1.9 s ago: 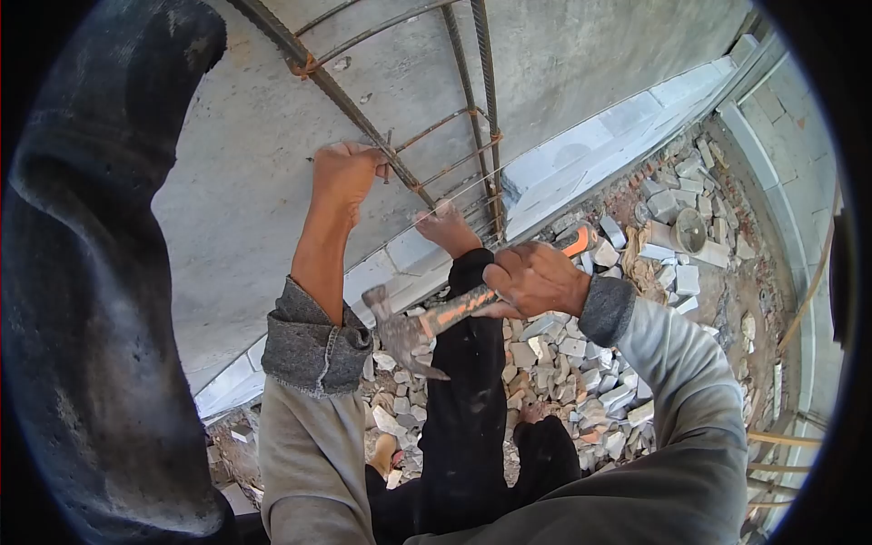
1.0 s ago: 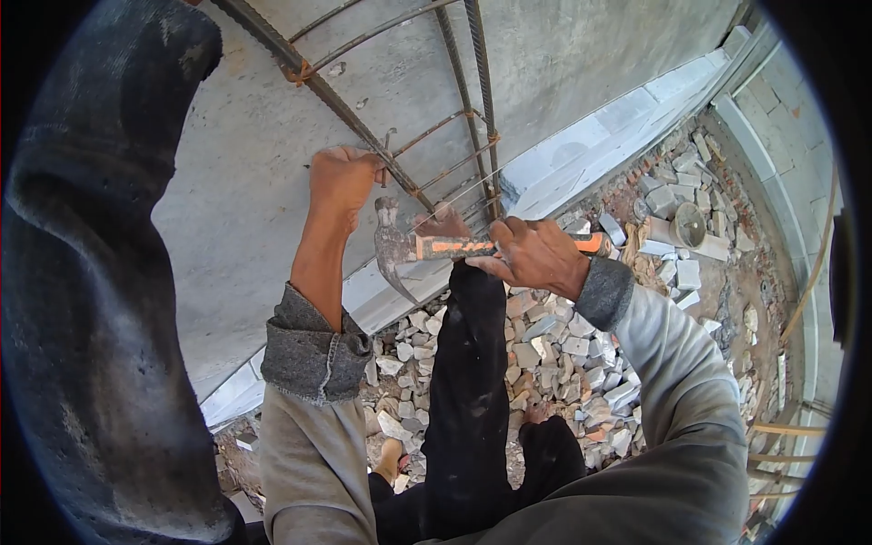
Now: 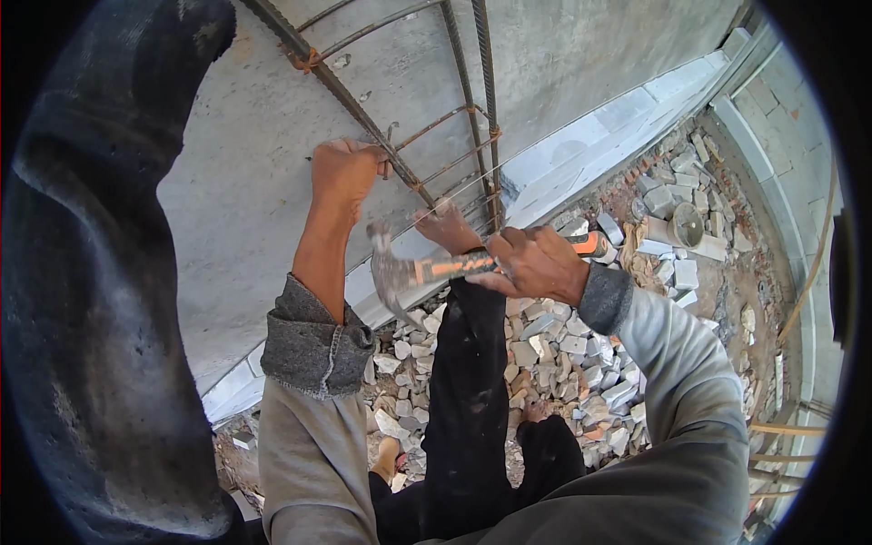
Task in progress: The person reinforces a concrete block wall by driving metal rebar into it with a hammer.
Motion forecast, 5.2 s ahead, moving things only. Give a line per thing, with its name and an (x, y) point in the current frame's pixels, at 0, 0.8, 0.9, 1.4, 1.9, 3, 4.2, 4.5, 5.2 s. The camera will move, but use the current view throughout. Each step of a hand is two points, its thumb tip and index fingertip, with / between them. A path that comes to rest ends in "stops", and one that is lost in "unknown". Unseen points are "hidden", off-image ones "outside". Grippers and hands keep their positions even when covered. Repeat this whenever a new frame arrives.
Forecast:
claw hammer with orange and black handle: (455, 266) (465, 225) (460, 262) (463, 270) (465, 282) (465, 231) (459, 249) (456, 236) (451, 259)
left hand: (381, 152)/(381, 159) (388, 149)/(382, 156) (386, 146)/(381, 153) (389, 155)/(384, 162) (401, 151)/(384, 161) (394, 143)/(385, 152) (385, 159)/(384, 158) stops
right hand: (477, 283)/(494, 243) (481, 252)/(509, 221) (484, 282)/(508, 247) (483, 288)/(503, 247) (485, 297)/(511, 265) (488, 248)/(510, 214) (482, 266)/(506, 229) (481, 256)/(508, 223) (471, 278)/(498, 246)

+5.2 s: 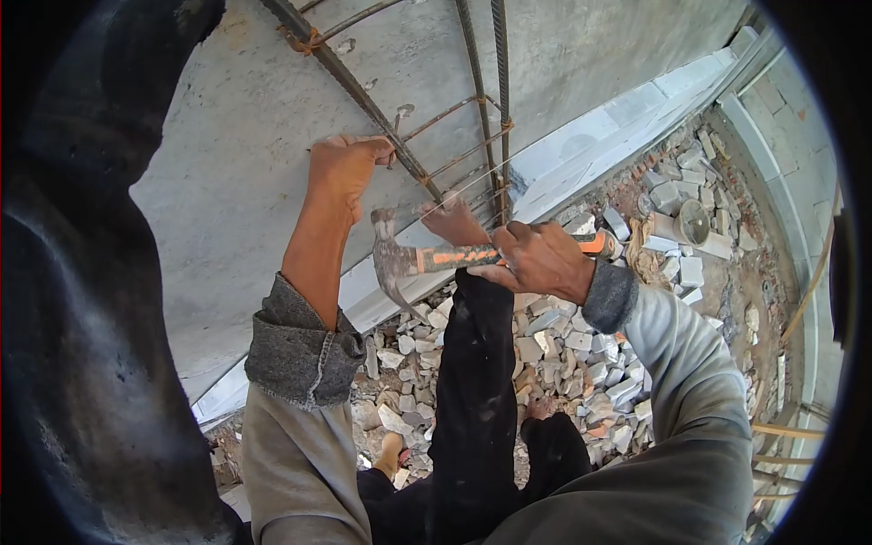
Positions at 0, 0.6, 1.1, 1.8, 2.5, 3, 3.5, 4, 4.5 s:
claw hammer with orange and black handle: (461, 256) (455, 267) (451, 246) (453, 285) (449, 260) (451, 246) (452, 232) (466, 265) (449, 242)
left hand: (387, 146)/(383, 147) (400, 139)/(389, 150) (393, 142)/(391, 151) (387, 147)/(387, 157) (394, 136)/(385, 152) (394, 133)/(385, 150) (396, 137)/(385, 153) (401, 145)/(374, 158) (398, 137)/(369, 135)
right hand: (481, 277)/(509, 243) (479, 285)/(500, 243) (476, 264)/(503, 233) (475, 304)/(502, 271) (471, 277)/(493, 242) (471, 266)/(490, 232) (473, 265)/(494, 233) (489, 282)/(511, 252) (474, 256)/(496, 225)

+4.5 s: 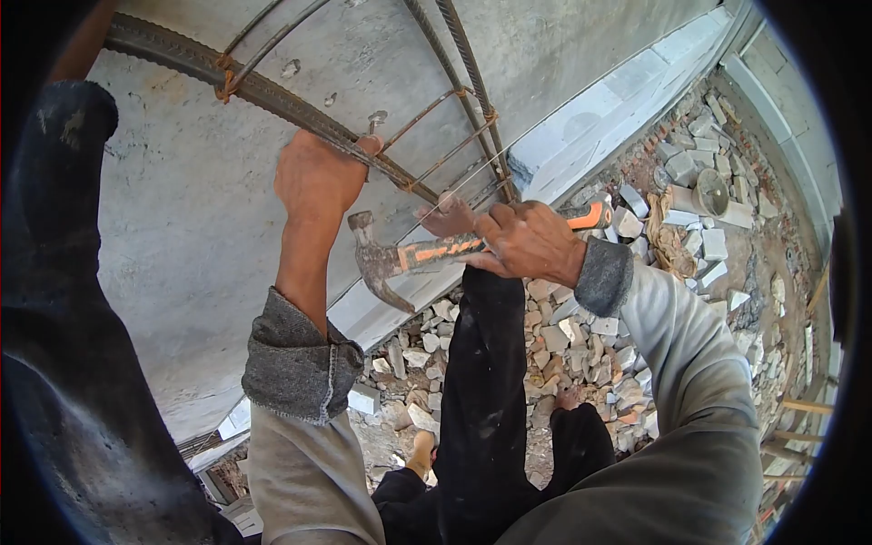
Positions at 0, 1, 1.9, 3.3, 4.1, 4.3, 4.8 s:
claw hammer with orange and black handle: (443, 249) (449, 305) (456, 218) hidden hidden hidden hidden
right hand: (471, 262)/(491, 227) (475, 295)/(487, 255) (476, 242)/(506, 218) (633, 494)/(638, 498) (615, 520)/(616, 516) (585, 537)/(583, 532) outside

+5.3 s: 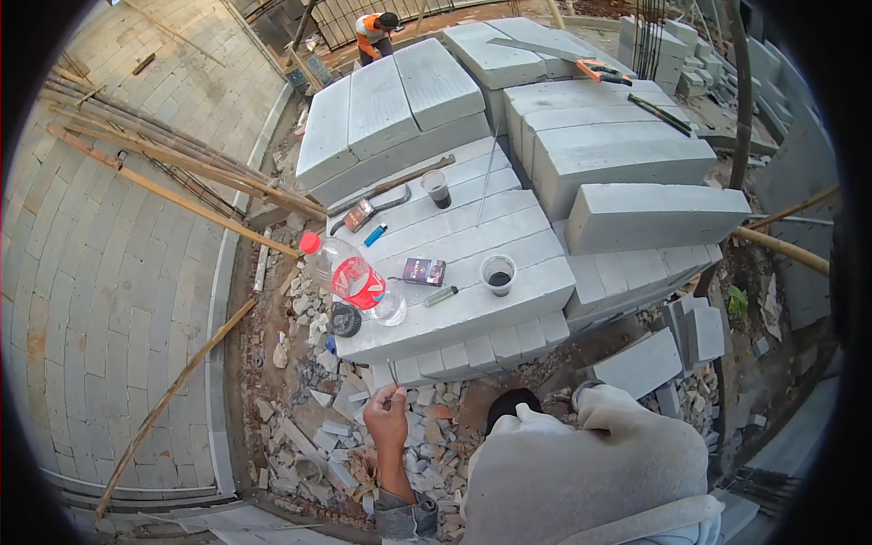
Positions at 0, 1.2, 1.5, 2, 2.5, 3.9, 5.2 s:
left hand: (400, 391)/(399, 388) (443, 437)/(444, 439) (423, 434)/(426, 434) (436, 466)/(435, 468) (457, 482)/(456, 482) (445, 497)/(448, 499) (282, 367)/(285, 368)
right hand: (554, 409)/(564, 402) (575, 410)/(586, 410) (572, 418)/(583, 415) (557, 377)/(572, 370) (523, 368)/(533, 355) (388, 414)/(392, 410) (330, 287)/(330, 292)

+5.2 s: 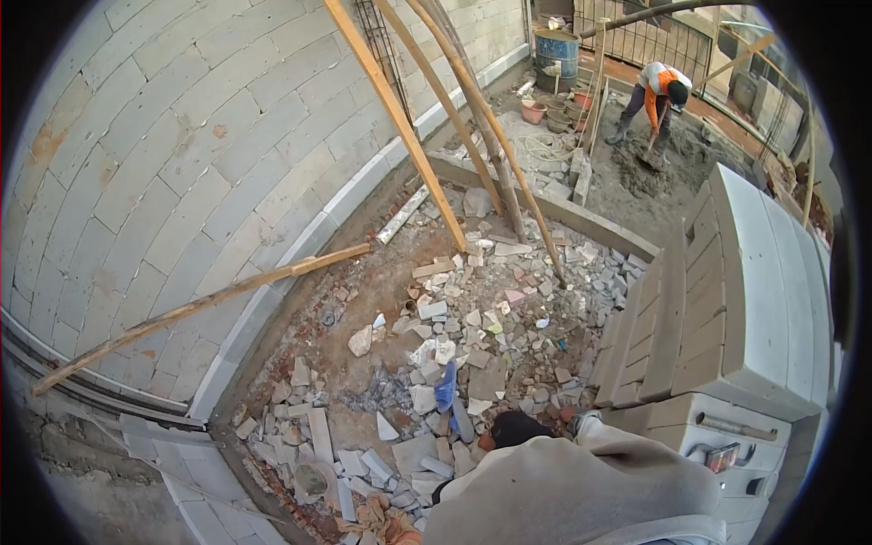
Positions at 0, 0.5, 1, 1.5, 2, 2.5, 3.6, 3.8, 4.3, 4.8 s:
claw hammer with orange and black handle: hidden (544, 272) (512, 248) (492, 233) (481, 245) (489, 215) (501, 240) (491, 255) stops
long wooden plank: (396, 116) (396, 116) (396, 116) (396, 116) (439, 199) (436, 204) (440, 209) (443, 208) (444, 206) (451, 206)
left hand: (425, 479)/(424, 476) (387, 318)/(386, 321) (415, 160)/(413, 164) (427, 220)/(435, 225) (452, 209)/(446, 210) (452, 212)/(449, 215) (456, 216)/(454, 219) stops
right hand: (553, 411)/(550, 419) (545, 284)/(547, 290) (521, 222)/(528, 228) (497, 238)/(502, 239) (486, 250)/(493, 253) (490, 227)/(491, 224) (498, 249)/(500, 249) (497, 262)/(503, 263) stops

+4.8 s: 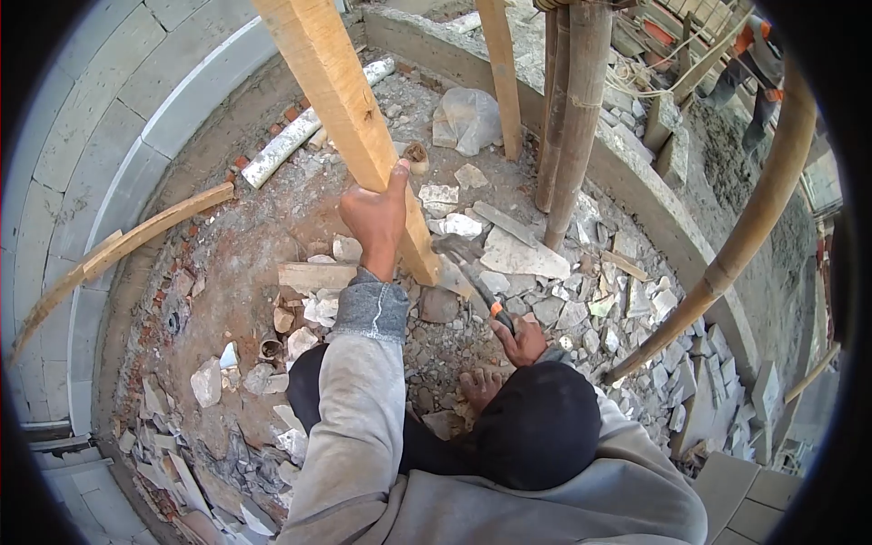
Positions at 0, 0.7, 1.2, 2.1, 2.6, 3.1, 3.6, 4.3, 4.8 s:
claw hammer with orange and black handle: (484, 293) (585, 295) (545, 287) (531, 225) (534, 231) (570, 253) (564, 270) (482, 322) (495, 322)
long wooden plank: (354, 129) (354, 125) (367, 129) (342, 148) (354, 150) (375, 153) (384, 151) (378, 151) (385, 146)
left hand: (401, 170)/(384, 179) (400, 159)/(387, 173) (410, 160)/(395, 168) (392, 186)/(381, 187) (405, 193)/(391, 191) (419, 183)/(407, 185) (430, 186)/(418, 186) (426, 169)/(410, 172) (430, 165)/(413, 169)
right hand: (494, 325)/(506, 322) (534, 310)/(528, 316) (522, 323)/(523, 324) (531, 288)/(526, 290) (522, 290)/(525, 287) (550, 304)/(543, 304) (540, 320)/(536, 330) (493, 356)/(504, 363) (508, 350)/(518, 359)

